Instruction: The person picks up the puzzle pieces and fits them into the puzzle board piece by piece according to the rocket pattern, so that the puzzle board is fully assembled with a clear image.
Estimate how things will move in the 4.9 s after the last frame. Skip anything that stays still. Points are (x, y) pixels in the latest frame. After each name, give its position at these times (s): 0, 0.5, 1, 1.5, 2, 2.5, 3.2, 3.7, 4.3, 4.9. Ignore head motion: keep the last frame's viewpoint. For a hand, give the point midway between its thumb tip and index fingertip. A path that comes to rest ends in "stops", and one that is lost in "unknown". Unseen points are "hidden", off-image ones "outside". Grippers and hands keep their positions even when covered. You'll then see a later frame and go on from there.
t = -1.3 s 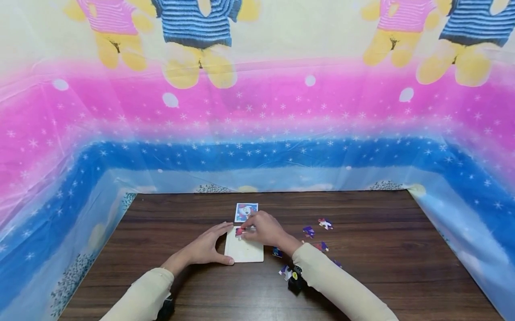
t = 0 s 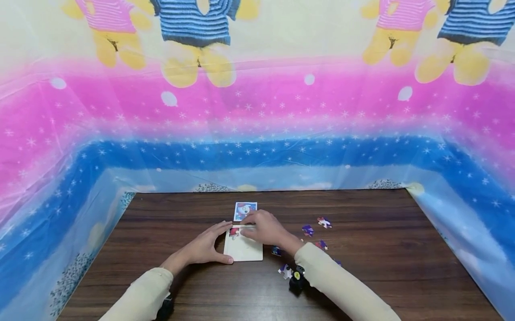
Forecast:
red, white and purple puzzle piece: (323, 222) (323, 222) (323, 222) (323, 222) (323, 222) (324, 222) (320, 220) (305, 219) (279, 222) (259, 227)
right hand: (237, 225) (265, 218) (304, 212) (319, 213) (318, 220) (319, 219) (316, 217) (301, 216) (277, 219) (256, 222)

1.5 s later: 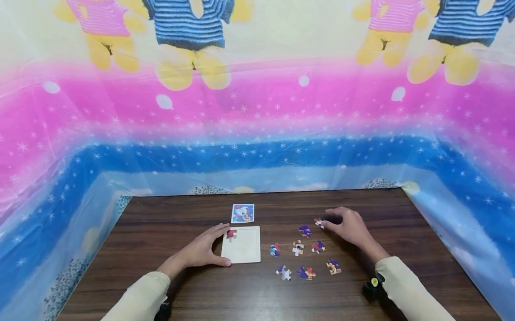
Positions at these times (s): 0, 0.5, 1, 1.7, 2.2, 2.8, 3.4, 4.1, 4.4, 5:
red, white and purple puzzle piece: (319, 222) (320, 222) (321, 222) (317, 221) (302, 219) (276, 223) (256, 228) (242, 233) stops
right hand: (316, 213) (315, 220) (316, 219) (313, 218) (298, 217) (274, 221) (254, 224) (241, 228) stops

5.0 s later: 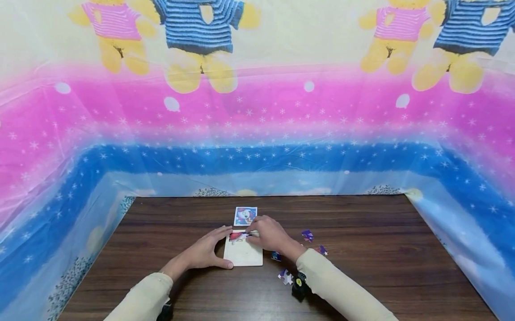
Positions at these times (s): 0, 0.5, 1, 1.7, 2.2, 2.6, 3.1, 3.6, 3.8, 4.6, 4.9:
purple corner puzzle piece: (307, 235) (307, 235) (307, 235) (307, 235) (307, 235) (307, 235) (306, 234) (306, 233) (303, 231) (271, 231) (263, 232)
right hand: (242, 232) (242, 233) (258, 227) (294, 221) (302, 227) (301, 230) (300, 231) (300, 228) (297, 226) (267, 227) (260, 228)

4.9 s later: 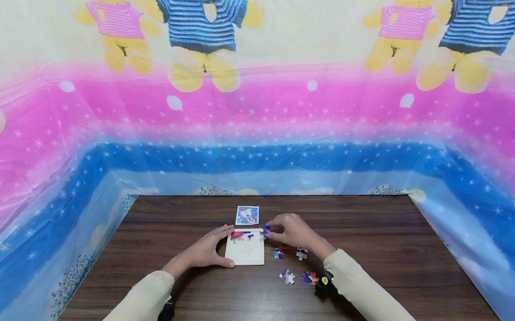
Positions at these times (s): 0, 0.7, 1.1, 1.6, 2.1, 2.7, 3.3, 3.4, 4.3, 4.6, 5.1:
purple corner puzzle piece: (265, 231) (256, 235) stops
right hand: (261, 227) (253, 231) (252, 231) (252, 232) (254, 229) (278, 231) (301, 236) (302, 238) (287, 265) (282, 269) (281, 267)

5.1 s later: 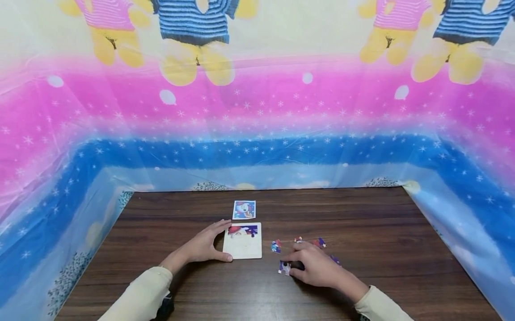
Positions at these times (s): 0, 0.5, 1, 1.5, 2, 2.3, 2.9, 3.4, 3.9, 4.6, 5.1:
white and purple edge puzzle piece: (285, 267) (285, 268) (283, 265) (263, 246) (241, 237) (236, 238) stops
right hand: (278, 260) (279, 264) (276, 260) (258, 240) (239, 234) (232, 234) (230, 236) stops

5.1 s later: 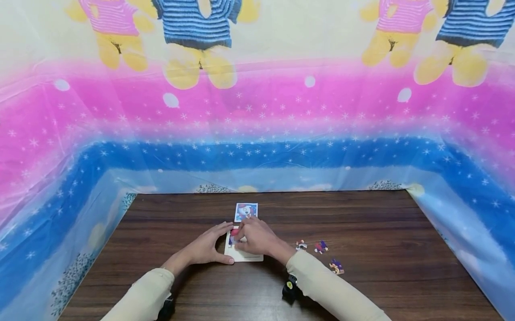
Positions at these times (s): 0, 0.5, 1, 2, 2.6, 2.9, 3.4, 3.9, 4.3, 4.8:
right hand: (231, 240) (231, 237) (243, 231) (293, 235) (295, 240) stops

